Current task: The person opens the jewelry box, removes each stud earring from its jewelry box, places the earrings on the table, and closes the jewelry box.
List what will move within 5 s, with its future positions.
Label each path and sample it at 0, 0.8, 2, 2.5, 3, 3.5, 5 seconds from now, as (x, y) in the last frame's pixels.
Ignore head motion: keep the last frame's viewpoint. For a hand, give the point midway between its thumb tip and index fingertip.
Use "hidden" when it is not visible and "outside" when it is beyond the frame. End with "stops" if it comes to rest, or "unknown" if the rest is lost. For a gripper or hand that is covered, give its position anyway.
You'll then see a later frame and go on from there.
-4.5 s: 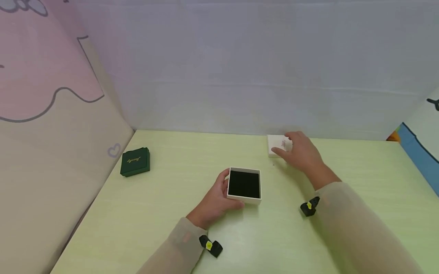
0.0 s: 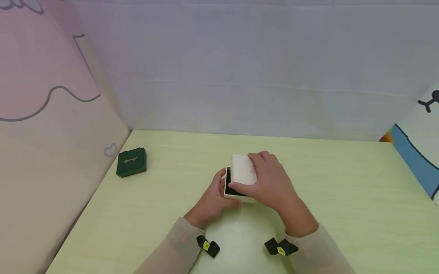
white jewelry box base with black insert: (235, 190) hidden (234, 195) (234, 195) (234, 195) (234, 196) (257, 195)
white box lid with pink flower: (246, 170) (239, 177) (238, 179) (237, 179) (237, 179) (238, 180) (258, 180)
left hand: (234, 183) (234, 182) (233, 181) (233, 181) (232, 180) (232, 181) (247, 180)
right hand: (239, 171) (232, 180) (232, 180) (232, 180) (231, 178) (232, 179) (261, 182)

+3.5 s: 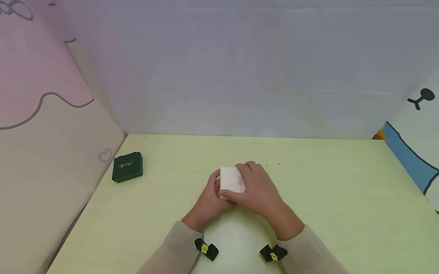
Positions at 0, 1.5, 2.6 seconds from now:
white jewelry box base with black insert: (232, 197) (255, 196) (273, 156)
white box lid with pink flower: (235, 181) (255, 181) (272, 144)
left hand: (229, 182) (244, 181) (265, 148)
right hand: (229, 181) (258, 182) (277, 144)

